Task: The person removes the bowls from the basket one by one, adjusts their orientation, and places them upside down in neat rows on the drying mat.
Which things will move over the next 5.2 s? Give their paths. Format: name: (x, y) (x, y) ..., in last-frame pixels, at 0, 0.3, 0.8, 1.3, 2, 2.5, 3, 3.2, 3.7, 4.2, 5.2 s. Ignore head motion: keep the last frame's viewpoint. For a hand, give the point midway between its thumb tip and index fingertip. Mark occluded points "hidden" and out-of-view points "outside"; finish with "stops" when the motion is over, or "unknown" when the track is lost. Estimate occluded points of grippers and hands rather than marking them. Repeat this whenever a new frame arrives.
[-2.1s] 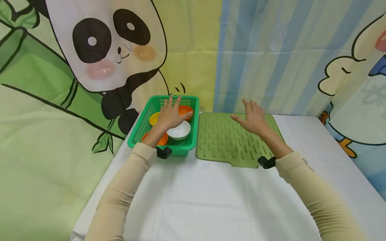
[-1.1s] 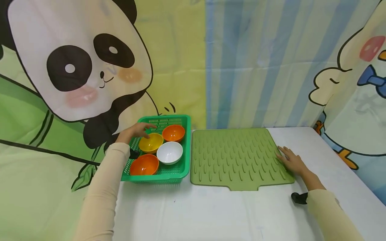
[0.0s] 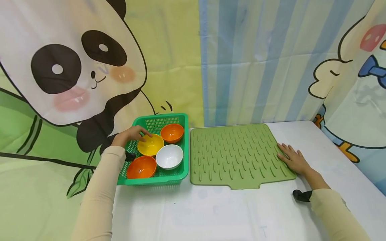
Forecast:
yellow bowl: (150, 145) (151, 144) (150, 142) (155, 125) (203, 156) (207, 163) (215, 156) (217, 158) (218, 160) (218, 162) (227, 150)
left hand: (146, 139) (145, 139) (139, 139) (143, 126) (190, 151) (193, 155) (200, 148) (201, 150) (203, 151) (203, 152) (204, 140)

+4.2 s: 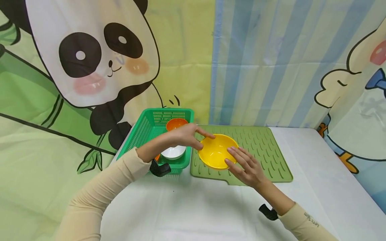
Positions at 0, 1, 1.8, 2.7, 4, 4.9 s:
yellow bowl: (218, 151) (228, 140) (226, 139) (222, 153) (229, 136) (221, 135)
left hand: (205, 144) (208, 132) (212, 147) (214, 154) (224, 137) (217, 135)
right hand: (225, 164) (236, 144) (236, 139) (231, 147) (237, 128) (226, 127)

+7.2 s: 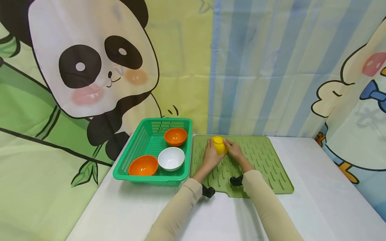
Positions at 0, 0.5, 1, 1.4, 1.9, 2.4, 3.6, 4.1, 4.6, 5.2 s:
orange bowl: (176, 137) (176, 137) (176, 137) (176, 137) (176, 137) (175, 137) (196, 132) (209, 146) (206, 141) (210, 141)
left hand: (216, 145) (208, 114) (165, 113) (167, 129) (170, 135) (169, 136) (186, 127) (199, 140) (197, 136) (202, 136)

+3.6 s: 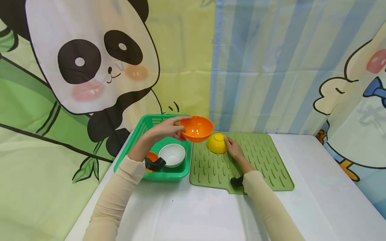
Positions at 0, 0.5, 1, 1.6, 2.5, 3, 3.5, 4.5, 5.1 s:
orange bowl: (197, 129) (210, 144) (208, 139) (212, 139) (214, 138) (221, 129) (218, 129) (215, 150) (215, 153)
left hand: (187, 124) (200, 137) (198, 134) (203, 133) (205, 126) (200, 123) (205, 135) (208, 149) (210, 152)
right hand: (225, 138) (225, 138) (234, 130) (220, 148) (224, 143) (231, 131) (228, 129) (221, 142) (221, 145)

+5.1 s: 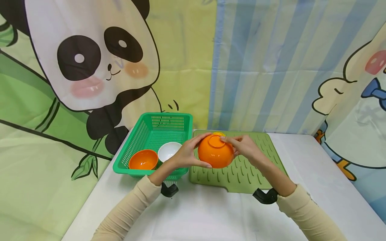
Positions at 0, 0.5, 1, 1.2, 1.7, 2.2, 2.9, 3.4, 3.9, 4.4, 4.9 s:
orange bowl: (216, 151) (219, 149) (235, 142) (246, 138) (252, 135) (251, 140) (250, 143) (249, 143) stops
left hand: (210, 150) (214, 149) (233, 141) (244, 138) (250, 134) (247, 139) (245, 141) (245, 141) (244, 141) (244, 143) (241, 160)
right hand: (222, 144) (224, 140) (241, 131) (251, 129) (257, 128) (256, 132) (255, 135) stops

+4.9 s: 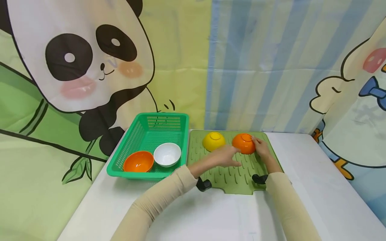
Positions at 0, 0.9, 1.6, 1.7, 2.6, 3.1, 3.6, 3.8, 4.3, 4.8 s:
white bowl: (167, 155) (167, 155) (167, 155) (167, 155) (167, 152) (164, 143) (178, 147) (189, 156) (203, 166) (205, 158)
left hand: (238, 161) (167, 141) (166, 147) (165, 147) (164, 145) (158, 135) (173, 137) (185, 144) (198, 151) (200, 145)

